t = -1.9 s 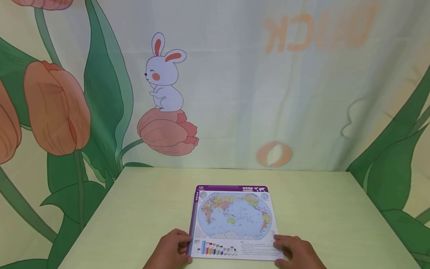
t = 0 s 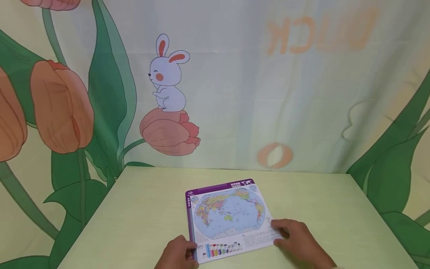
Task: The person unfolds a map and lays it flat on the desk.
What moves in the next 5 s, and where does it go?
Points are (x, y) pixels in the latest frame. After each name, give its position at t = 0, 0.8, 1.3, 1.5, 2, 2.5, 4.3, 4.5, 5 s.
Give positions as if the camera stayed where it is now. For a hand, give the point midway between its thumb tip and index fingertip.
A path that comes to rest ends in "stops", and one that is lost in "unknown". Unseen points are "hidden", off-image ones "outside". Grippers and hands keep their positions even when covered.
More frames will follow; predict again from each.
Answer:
right hand: (268, 226) (267, 216) (265, 211) (265, 211) (262, 213) (243, 229) (213, 256) (213, 257) (218, 256)

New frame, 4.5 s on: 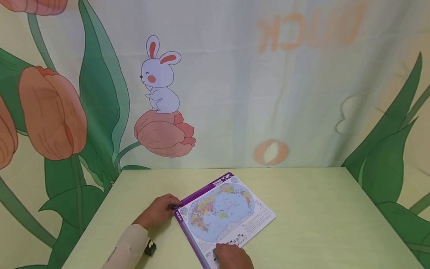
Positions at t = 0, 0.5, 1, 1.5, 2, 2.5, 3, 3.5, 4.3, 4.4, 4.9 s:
left hand: (182, 202) (182, 208) (180, 213) (181, 219) (185, 228) (195, 239) stops

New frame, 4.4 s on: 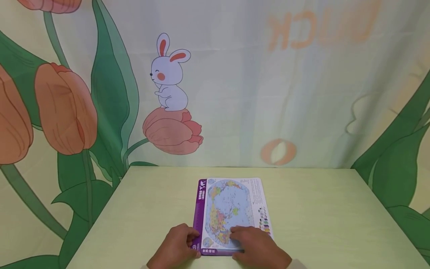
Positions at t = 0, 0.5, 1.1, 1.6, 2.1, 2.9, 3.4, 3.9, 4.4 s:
right hand: (229, 240) (217, 238) (218, 243) (220, 239) (225, 243) (242, 233) (253, 228) (264, 225) (269, 218)

